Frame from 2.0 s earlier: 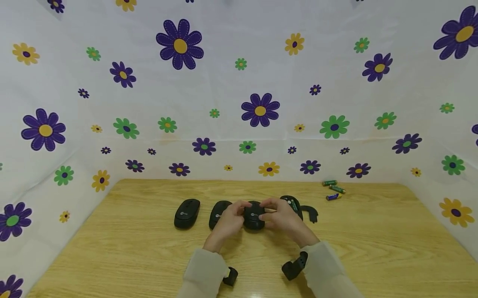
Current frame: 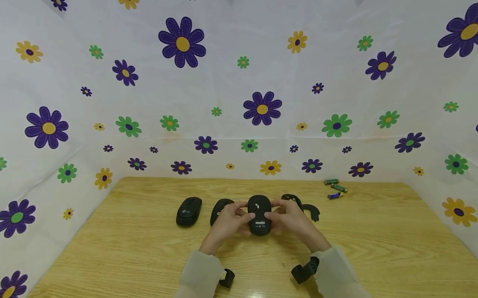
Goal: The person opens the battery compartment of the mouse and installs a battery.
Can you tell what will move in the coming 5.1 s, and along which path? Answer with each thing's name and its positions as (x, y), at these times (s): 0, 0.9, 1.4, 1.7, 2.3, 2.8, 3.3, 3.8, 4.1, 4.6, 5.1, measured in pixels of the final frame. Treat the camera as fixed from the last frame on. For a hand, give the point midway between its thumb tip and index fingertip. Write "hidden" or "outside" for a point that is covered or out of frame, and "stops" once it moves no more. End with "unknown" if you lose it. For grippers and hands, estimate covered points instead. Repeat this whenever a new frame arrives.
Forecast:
black wireless mouse: (259, 215) (264, 234) (264, 234) (264, 235) (263, 235) (262, 237) (261, 235) (258, 233) stops
black battery cover: hidden hidden hidden hidden hidden hidden (267, 220) (270, 203) (273, 197) (268, 207) (266, 210)
left hand: (254, 207) (258, 226) (259, 226) (260, 227) (258, 227) (257, 230) (256, 228) (253, 225) stops
right hand: (267, 208) (266, 220) (267, 220) (268, 222) (265, 219) (263, 220) (265, 217) (274, 198) (276, 192) (270, 203) (268, 205)

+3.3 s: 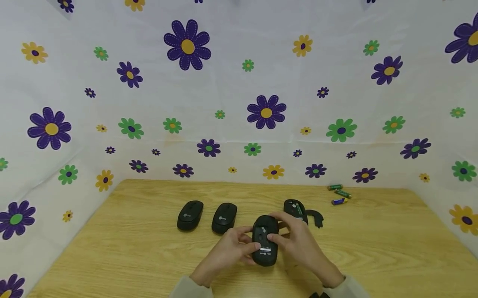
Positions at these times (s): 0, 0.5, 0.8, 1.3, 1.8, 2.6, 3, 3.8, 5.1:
black battery cover: (270, 225) (274, 207) (277, 202) (272, 212) (269, 215) (273, 219) stops
right hand: (269, 222) (278, 202) (279, 197) (273, 207) (271, 210) (297, 195) (313, 195) (330, 194) (337, 201)

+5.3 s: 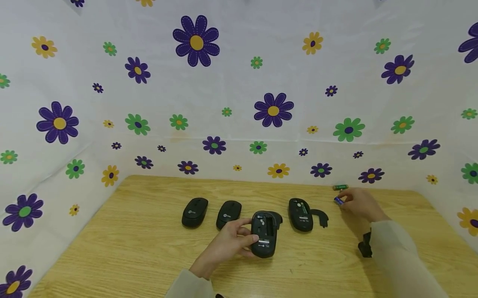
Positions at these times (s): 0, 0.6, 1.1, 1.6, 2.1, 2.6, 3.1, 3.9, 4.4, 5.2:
blue and yellow battery: (339, 201) (337, 198) (334, 196) (328, 199) (317, 198) (308, 200) (301, 203) (285, 216) (280, 218) (273, 221)
right hand: (339, 200) (334, 194) (331, 190) (325, 196) (316, 192) (307, 194) (299, 197) (288, 208) (284, 212) (277, 227)

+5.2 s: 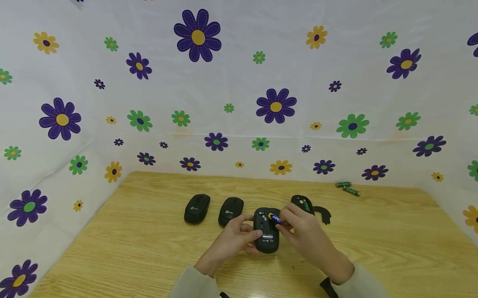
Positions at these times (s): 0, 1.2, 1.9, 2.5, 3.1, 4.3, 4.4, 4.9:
black wireless mouse: (266, 230) (263, 228) (267, 230) (265, 227) (273, 232) (277, 240) stops
blue and yellow battery: (275, 219) (273, 228) (275, 213) (271, 217) (280, 225) (283, 233) stops
left hand: (261, 221) (259, 219) (262, 221) (260, 218) (267, 222) (271, 225) stops
right hand: (279, 224) (273, 223) (274, 211) (272, 213) (277, 210) (280, 218) stops

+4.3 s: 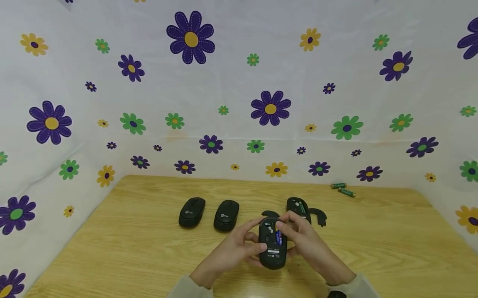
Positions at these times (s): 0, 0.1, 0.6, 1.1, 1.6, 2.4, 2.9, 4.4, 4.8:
black wireless mouse: (273, 243) (272, 244) (272, 244) (272, 245) (272, 245) (268, 244) (261, 232) (257, 215) (257, 215)
blue and yellow battery: (279, 236) (278, 236) (278, 237) (277, 239) (277, 239) (274, 235) (265, 224) (262, 210) (260, 209)
left hand: (267, 228) (267, 228) (267, 229) (267, 230) (266, 230) (263, 230) (255, 224) (251, 213) (245, 213)
right hand: (275, 220) (275, 220) (276, 221) (276, 222) (273, 224) (271, 227) (269, 222) (268, 209) (270, 209)

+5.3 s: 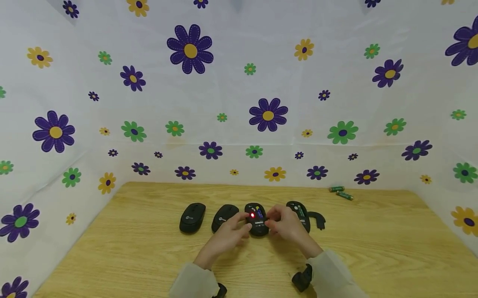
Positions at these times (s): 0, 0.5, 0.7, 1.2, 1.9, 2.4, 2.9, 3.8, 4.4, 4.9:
black wireless mouse: (225, 218) (225, 218) (225, 218) (225, 218) (226, 219) (226, 219) (225, 222) (225, 221) (237, 230) (248, 243)
left hand: (252, 216) (251, 215) (245, 215) (227, 209) (223, 207) (221, 209) (219, 223) (226, 217) (236, 221) (247, 232)
right hand: (267, 218) (269, 218) (267, 215) (253, 214) (231, 218) (230, 217) (236, 219) (233, 219) (243, 216) (253, 225)

